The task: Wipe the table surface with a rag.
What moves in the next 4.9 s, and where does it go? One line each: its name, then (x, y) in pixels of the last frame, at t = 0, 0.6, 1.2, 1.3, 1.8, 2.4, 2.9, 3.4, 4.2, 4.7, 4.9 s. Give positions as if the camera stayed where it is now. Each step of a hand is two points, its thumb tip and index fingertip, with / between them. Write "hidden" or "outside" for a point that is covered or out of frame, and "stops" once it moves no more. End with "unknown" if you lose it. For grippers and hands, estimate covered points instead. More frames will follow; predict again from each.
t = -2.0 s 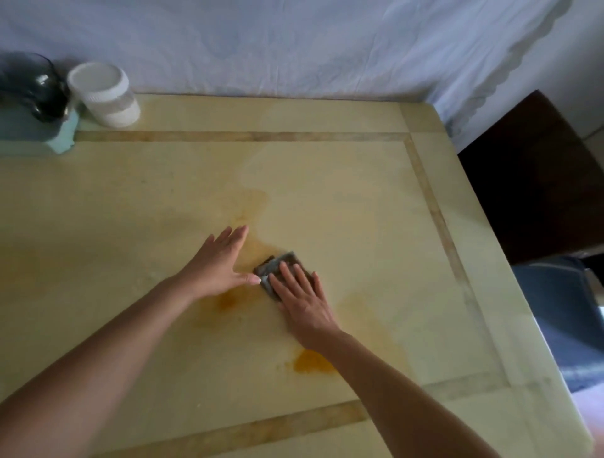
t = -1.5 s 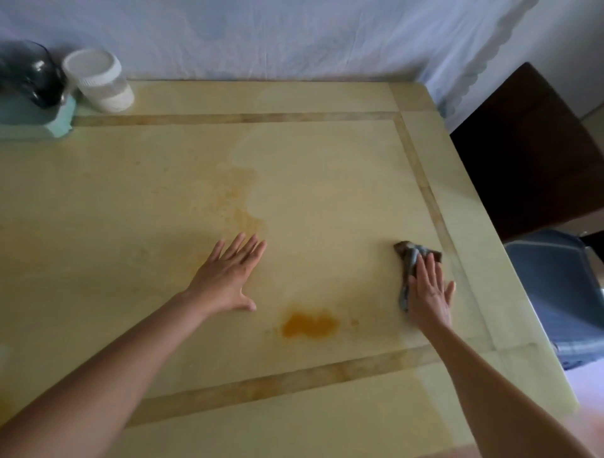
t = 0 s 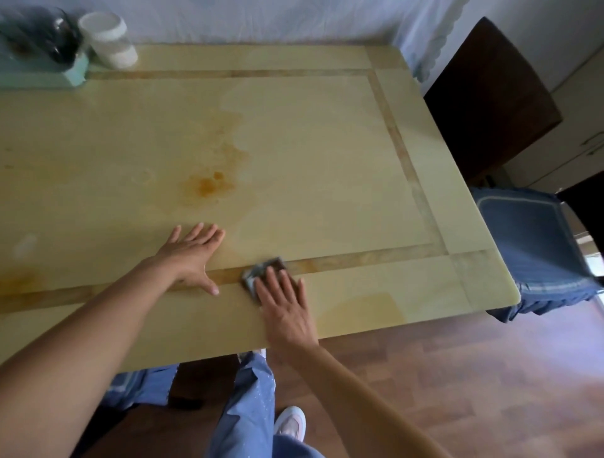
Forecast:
gray cleaning rag: (267, 280) (432, 286) (326, 265) (332, 253) (180, 282) (294, 232) (192, 293) (190, 274) (274, 165) (159, 224) (259, 159)
left hand: (221, 292)/(223, 224) (230, 322)/(236, 249) (230, 319)/(236, 248) (232, 319)/(236, 247) (146, 281)/(143, 214) (117, 260)/(117, 192) (115, 260)/(109, 196) (115, 261)/(111, 198) (115, 259)/(111, 196) (119, 195)/(113, 151) (132, 163)/(122, 133)
right hand: (267, 305)/(258, 271) (429, 302)/(438, 280) (322, 283)/(326, 256) (325, 268)/(332, 243) (180, 316)/(174, 279) (285, 246)/(297, 225) (193, 323)/(192, 292) (184, 310)/(186, 272) (266, 176)/(278, 159) (176, 238)/(162, 221) (257, 169)/(263, 157)

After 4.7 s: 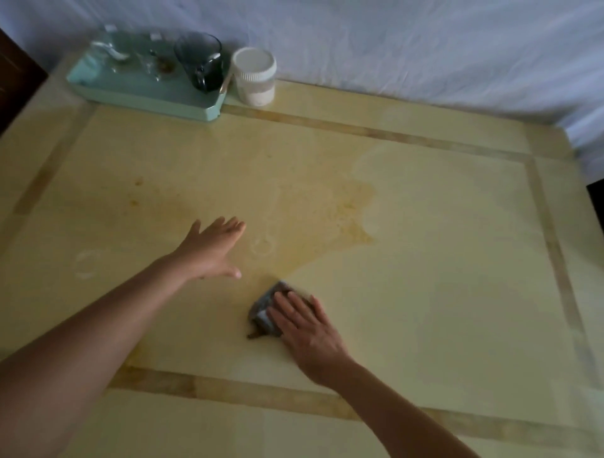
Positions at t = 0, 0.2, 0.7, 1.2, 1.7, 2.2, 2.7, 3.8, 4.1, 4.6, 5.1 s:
gray cleaning rag: (272, 311) (388, 251) (271, 248) (421, 186) (282, 208) (407, 139) (364, 135) (430, 115) (356, 93) (293, 88) (281, 124)
left hand: (242, 273)/(244, 217) (257, 231)/(252, 192) (255, 210)/(257, 194) (259, 185)/(259, 168) (254, 180)/(260, 162) (270, 172)/(256, 151) (253, 172)/(256, 148) (250, 174)/(258, 142) (250, 175)/(257, 138) (241, 210)/(254, 176) (245, 170)/(257, 140)
right hand: (287, 335)/(275, 307) (386, 265)/(391, 246) (279, 271)/(261, 248) (418, 197)/(427, 180) (294, 222)/(278, 201) (402, 151)/(404, 134) (368, 142)/(367, 128) (420, 126)/(435, 111) (353, 107)/(354, 85) (297, 102)/(285, 79) (289, 132)/(274, 117)

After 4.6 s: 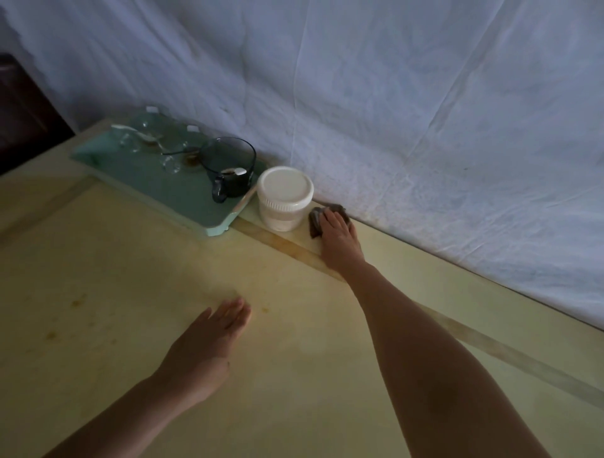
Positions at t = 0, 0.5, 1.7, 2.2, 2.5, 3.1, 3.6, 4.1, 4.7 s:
gray cleaning rag: (327, 220) (297, 266) (271, 267) (238, 266) (265, 260) (310, 298) (153, 438) outside outside
left hand: (195, 388)/(237, 328) (220, 333)/(253, 290) (220, 330)/(250, 293) (217, 341)/(246, 296) (127, 337)/(166, 286) (121, 356)/(164, 313) (102, 364)/(160, 325) outside/(93, 421) outside
right hand: (328, 237)/(320, 208) (304, 279)/(291, 254) (277, 284)/(259, 257) (241, 280)/(224, 256) (265, 278)/(254, 245) (307, 309)/(312, 280) outside/(152, 431) outside outside

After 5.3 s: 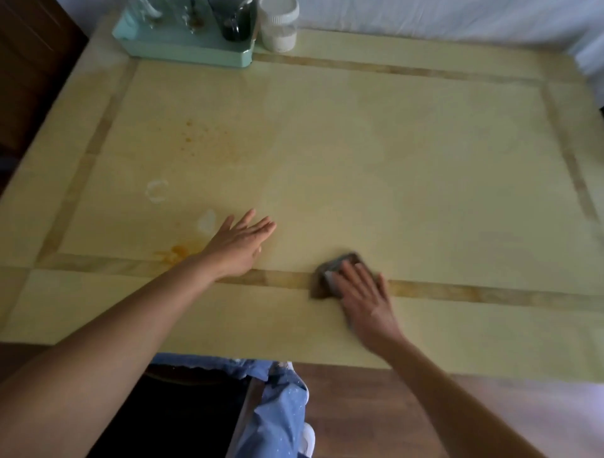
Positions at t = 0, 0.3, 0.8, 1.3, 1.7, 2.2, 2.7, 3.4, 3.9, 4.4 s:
gray cleaning rag: (339, 276) (423, 303) (386, 328) (451, 326) (311, 288) (297, 275) (129, 256) (159, 293) (235, 249) (220, 186)
left hand: (256, 241)/(274, 216) (248, 276)/(282, 249) (244, 286)/(283, 260) (251, 283)/(284, 258) (204, 270)/(235, 234) (108, 239)/(126, 209) (100, 232)/(128, 205) (97, 231)/(127, 207) (96, 233)/(126, 207) (102, 234)/(128, 206)
right hand: (345, 300)/(333, 275) (413, 324)/(421, 296) (387, 350)/(390, 313) (435, 338)/(450, 315) (298, 305)/(312, 275) (292, 301)/(299, 268) (137, 278)/(116, 246) (147, 316)/(165, 280) (229, 265)/(242, 241) (214, 203)/(218, 174)

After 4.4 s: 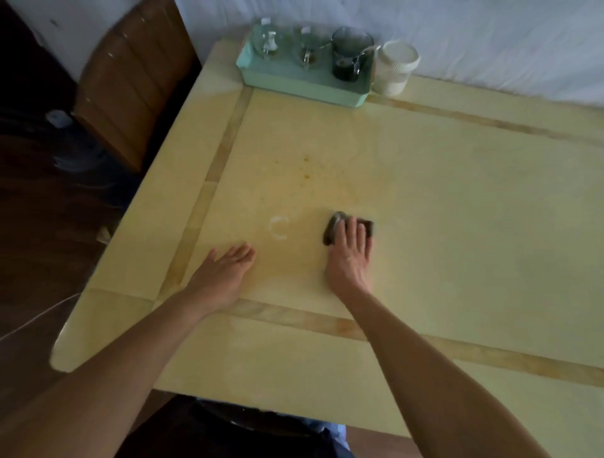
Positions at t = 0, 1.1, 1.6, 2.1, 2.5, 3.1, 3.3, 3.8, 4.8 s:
gray cleaning rag: (347, 229) (284, 228) (396, 159) (306, 188) (401, 138) (292, 140) (361, 123) (309, 107) (302, 103)
left hand: (234, 271)/(256, 242) (241, 237)/(239, 209) (241, 237)/(238, 205) (244, 207)/(240, 179) (246, 193)/(233, 169) (245, 191)/(235, 166) (245, 191)/(235, 165) (249, 225)/(237, 197) (251, 227)/(241, 197)
right hand: (339, 246)/(346, 217) (297, 247)/(282, 226) (390, 175)/(395, 150) (323, 211)/(309, 189) (398, 155)/(404, 129) (302, 159)/(287, 136) (363, 141)/(357, 125) (311, 124)/(308, 106) (296, 112)/(305, 101)

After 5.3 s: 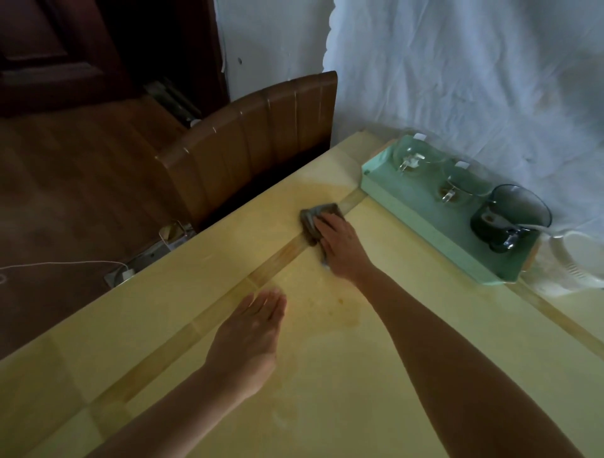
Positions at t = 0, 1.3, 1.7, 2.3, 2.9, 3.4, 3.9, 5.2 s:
gray cleaning rag: (320, 223) (252, 215) (342, 210) (416, 274) (367, 280) (217, 278) (204, 252) (211, 270)
left hand: (255, 371)/(270, 324) (224, 331)/(199, 248) (224, 330)/(202, 247) (228, 327)/(203, 250) (166, 356)/(166, 265) (160, 361)/(155, 268) (159, 354)/(157, 265) (166, 352)/(158, 267)
right hand: (323, 250)/(316, 227) (256, 234)/(244, 199) (344, 228)/(350, 197) (406, 297)/(411, 260) (364, 299)/(373, 267) (216, 307)/(209, 267) (211, 277)/(193, 239) (223, 315)/(203, 272)

